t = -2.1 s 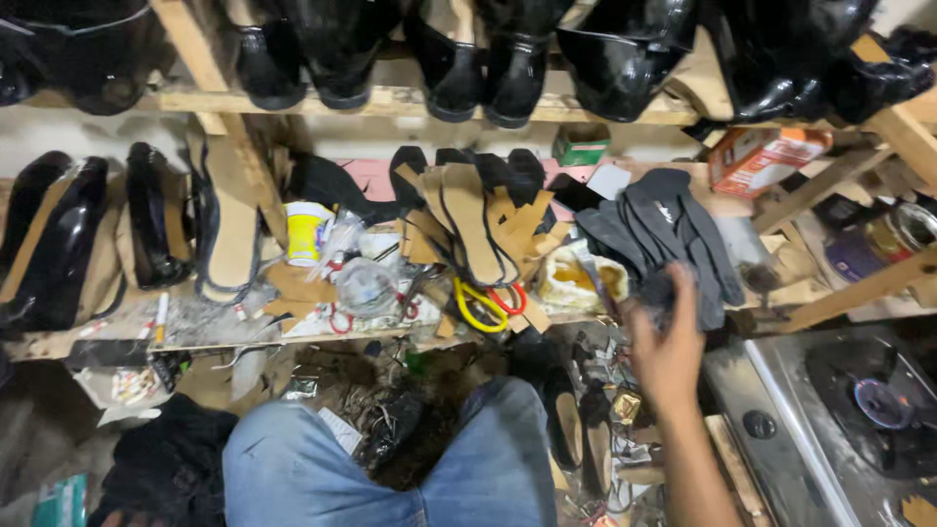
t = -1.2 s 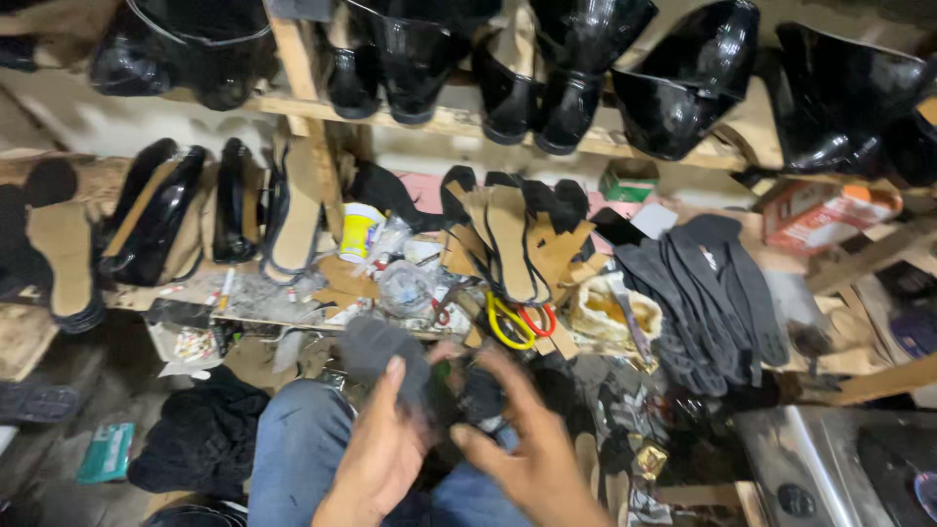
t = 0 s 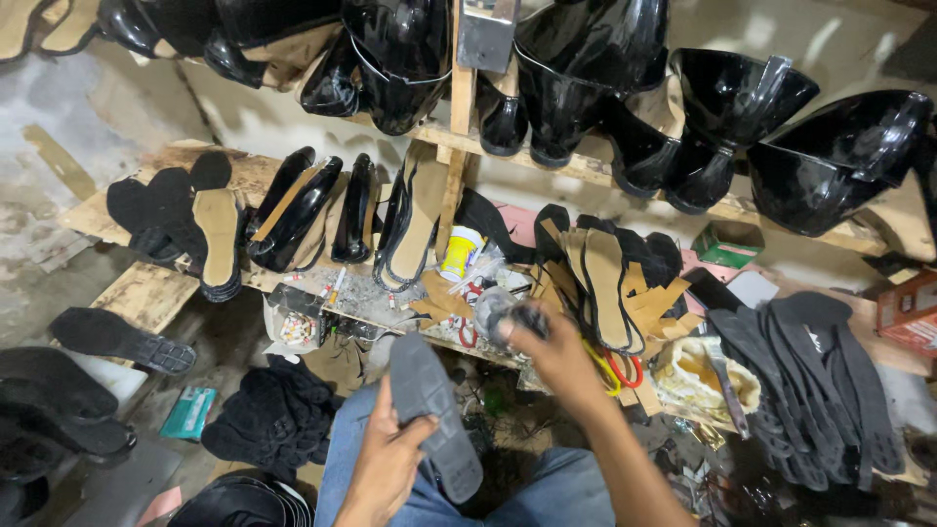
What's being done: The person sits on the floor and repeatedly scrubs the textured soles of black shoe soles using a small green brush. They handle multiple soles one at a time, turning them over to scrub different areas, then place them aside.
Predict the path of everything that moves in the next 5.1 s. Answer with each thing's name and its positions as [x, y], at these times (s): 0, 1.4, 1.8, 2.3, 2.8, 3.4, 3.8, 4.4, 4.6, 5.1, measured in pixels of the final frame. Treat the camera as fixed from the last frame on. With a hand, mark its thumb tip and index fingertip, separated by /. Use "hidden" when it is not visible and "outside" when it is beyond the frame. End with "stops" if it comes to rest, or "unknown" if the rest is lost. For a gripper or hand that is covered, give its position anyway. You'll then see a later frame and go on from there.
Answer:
small dark scrubbing brush with yellow-green band: [520, 322] [498, 381] [510, 400] [511, 372] [582, 401] [494, 353] [563, 341] [535, 376] [515, 365] [499, 408]
black textured shoe sole: [433, 417] [462, 439] [434, 391] [466, 413] [483, 368] [475, 436] [506, 403] [463, 429] [477, 448] [454, 431]
left hand: [435, 424]/[405, 362] [462, 450]/[451, 364] [433, 392]/[413, 344] [463, 421]/[453, 375] [441, 429]/[461, 373] [462, 447]/[473, 415] [462, 452]/[474, 412] [453, 437]/[439, 385] [471, 452]/[463, 388] [445, 428]/[428, 374]
right hand: [504, 330]/[507, 318] [477, 404]/[478, 357] [494, 403]/[511, 376] [497, 389]/[499, 352] [557, 404]/[588, 369] [482, 368]/[505, 330] [553, 343]/[577, 315] [520, 380]/[530, 349] [505, 391]/[512, 350] [515, 433]/[496, 390]

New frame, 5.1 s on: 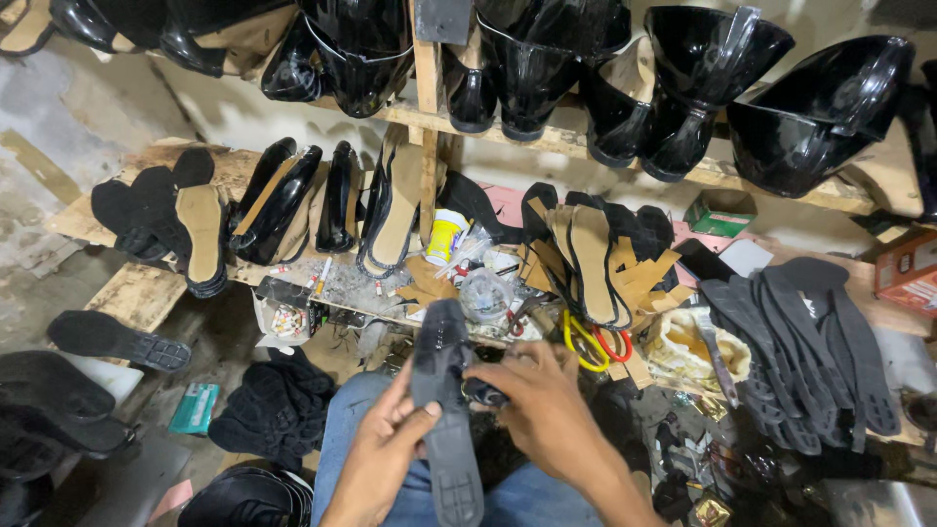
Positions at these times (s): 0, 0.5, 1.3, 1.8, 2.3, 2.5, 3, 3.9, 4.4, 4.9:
small dark scrubbing brush with yellow-green band: [485, 388] [505, 347] [495, 344] [469, 338] [474, 355] [477, 362] [483, 380] [498, 399] [493, 409] [511, 351]
black textured shoe sole: [445, 413] [451, 377] [438, 361] [432, 361] [376, 334] [353, 323] [398, 349] [457, 410] [438, 412] [459, 394]
left hand: [435, 410]/[418, 359] [453, 406]/[444, 363] [457, 411]/[447, 355] [445, 409]/[429, 369] [437, 347]/[406, 321] [412, 342]/[375, 316] [426, 369]/[381, 331] [461, 396]/[443, 345] [424, 378]/[414, 337] [456, 404]/[437, 348]
right hand: [502, 412]/[481, 370] [498, 357]/[506, 326] [494, 360]/[489, 324] [489, 366]/[470, 318] [450, 389]/[439, 371] [449, 400]/[433, 362] [499, 409]/[476, 353] [502, 415]/[498, 373] [512, 429]/[491, 376] [487, 388]/[512, 331]

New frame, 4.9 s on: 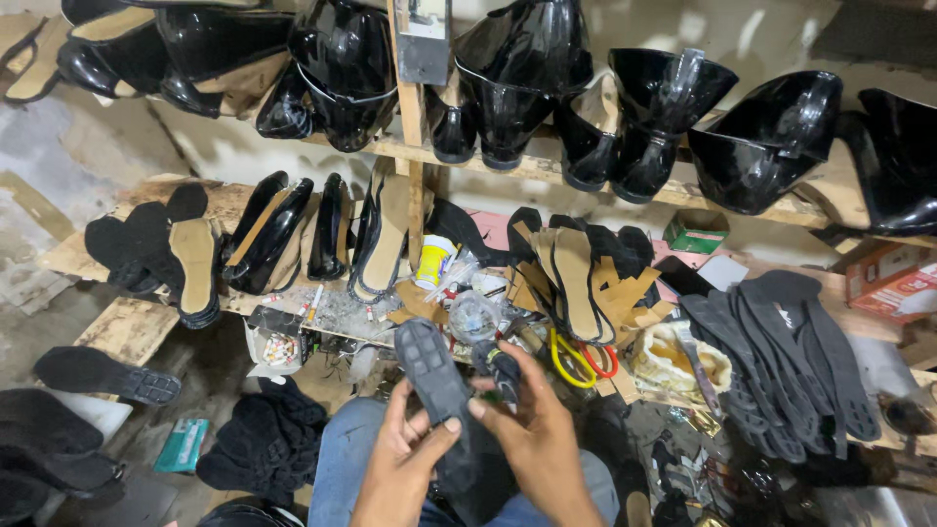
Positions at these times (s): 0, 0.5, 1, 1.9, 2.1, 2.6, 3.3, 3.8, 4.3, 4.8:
small dark scrubbing brush with yellow-green band: [501, 369] [478, 417] [510, 328] [475, 311] [478, 301] [506, 312] [470, 366] [453, 375] [460, 425] [462, 425]
black textured shoe sole: [451, 414] [413, 417] [369, 424] [367, 380] [335, 371] [429, 429] [430, 388] [444, 383] [398, 371] [396, 374]
left hand: [449, 424]/[428, 370] [414, 416]/[381, 371] [357, 416]/[333, 382] [357, 365]/[324, 348] [300, 395]/[268, 386] [425, 506]/[427, 425] [441, 419]/[422, 363] [445, 424]/[434, 359] [384, 394]/[384, 341] [381, 391]/[370, 347]
right hand: [478, 407]/[500, 350] [498, 430]/[460, 385] [498, 335]/[502, 314] [477, 321]/[475, 301] [472, 312]/[480, 290] [492, 315]/[510, 293] [458, 384]/[455, 344] [481, 397]/[445, 361] [486, 449]/[445, 410] [506, 439]/[461, 406]

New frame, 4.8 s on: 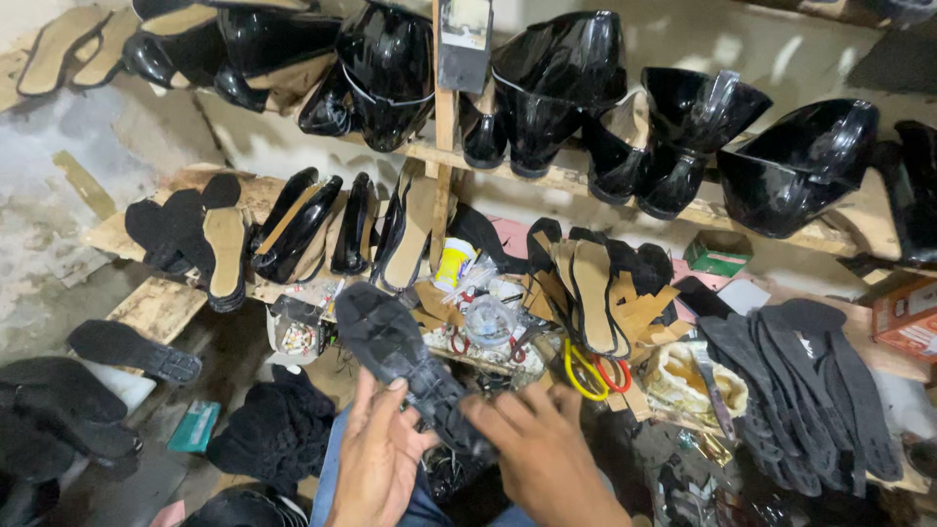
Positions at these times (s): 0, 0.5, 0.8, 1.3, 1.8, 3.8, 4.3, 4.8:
small dark scrubbing brush with yellow-green band: [471, 425] [484, 417] [511, 411] [533, 361] [480, 375] [688, 433] [828, 393] [879, 382]
black textured shoe sole: [410, 369] [414, 365] [434, 381] [472, 422] [456, 410] hidden hidden hidden
left hand: [395, 385]/[387, 341] [410, 394]/[399, 341] [421, 418]/[412, 364] [449, 445]/[452, 393] [440, 433]/[421, 369] unknown
right hand: [513, 443]/[472, 405] [505, 450]/[479, 396] [525, 433]/[504, 382] [512, 366]/[525, 338] [519, 409]/[473, 358] [672, 444]/[692, 406] [791, 377]/[851, 357] [861, 387]/[911, 360]

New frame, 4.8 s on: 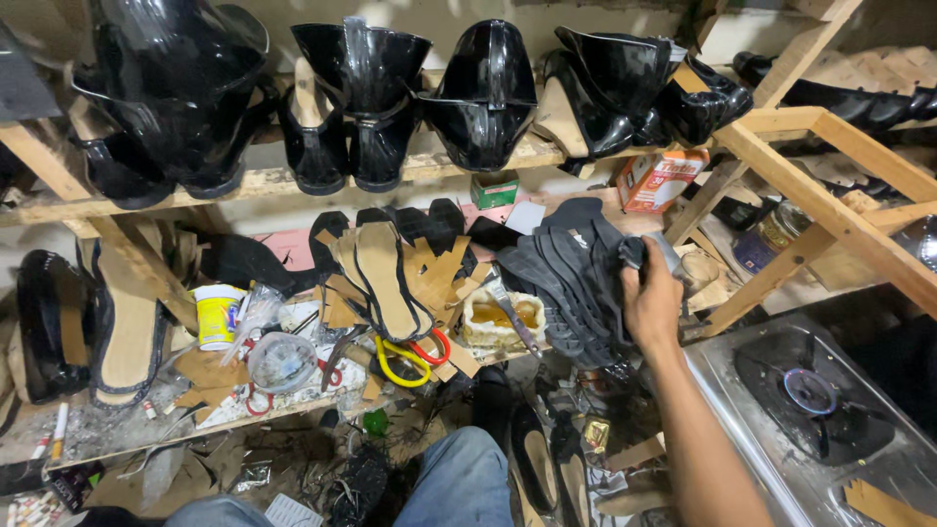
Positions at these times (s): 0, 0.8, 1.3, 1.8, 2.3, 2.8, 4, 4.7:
small dark scrubbing brush with yellow-green band: [632, 253] [416, 334] [307, 357] [321, 336] [307, 444] [267, 500] [360, 438] [340, 443]
black textured shoe sole: hidden [235, 516] outside [292, 497] [314, 478] [322, 485] [260, 485] [242, 477]
left hand: [245, 492]/[223, 451] [208, 520]/[223, 473] outside/[248, 500] [288, 493]/[260, 472] [321, 476]/[270, 421] [326, 492]/[291, 433] [252, 487]/[211, 440] [248, 489]/[231, 456]
right hand: [623, 263]/[644, 227] [402, 354]/[400, 323] [317, 362]/[298, 343] [306, 349]/[316, 332] [290, 453]/[286, 413] [306, 489]/[256, 451] [343, 453]/[349, 416] [324, 462]/[321, 426]

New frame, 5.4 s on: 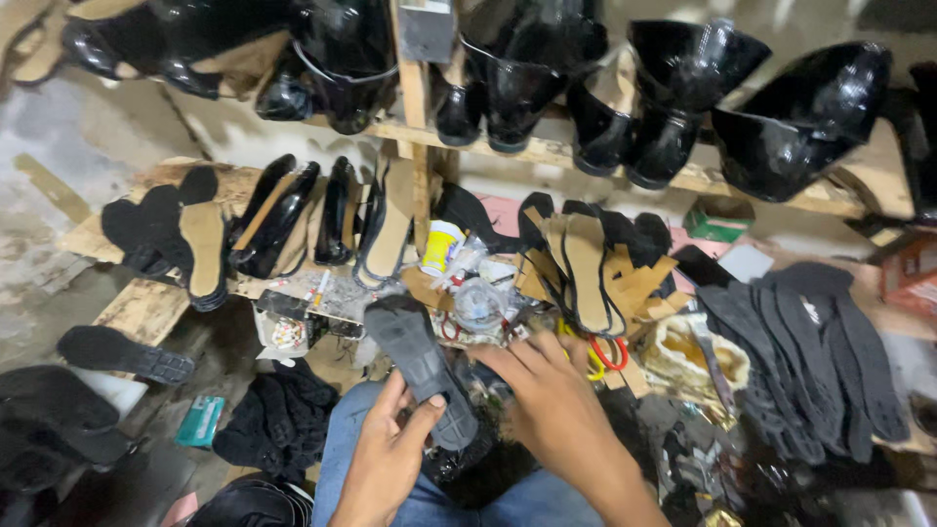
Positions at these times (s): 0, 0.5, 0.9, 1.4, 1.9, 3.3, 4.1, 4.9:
small dark scrubbing brush with yellow-green band: [490, 381] [470, 425] [508, 405] [497, 395] [505, 393] [502, 405] [488, 410] [499, 392]
black textured shoe sole: [420, 370] [405, 360] [422, 332] [465, 410] [439, 406] [390, 386] [463, 413] [473, 427]
left hand: [441, 400]/[431, 358] [431, 383]/[375, 353] [442, 389]/[406, 340] [456, 397]/[442, 358] [418, 373]/[403, 344] [399, 391]/[348, 354] [415, 395]/[434, 361] [427, 409]/[453, 387]
right hand: [515, 403]/[472, 358] [493, 440]/[466, 392] [496, 422]/[501, 386] [501, 417]/[493, 368] [495, 423]/[499, 369] [496, 420]/[495, 381] [484, 428]/[481, 382] [485, 405]/[489, 365]

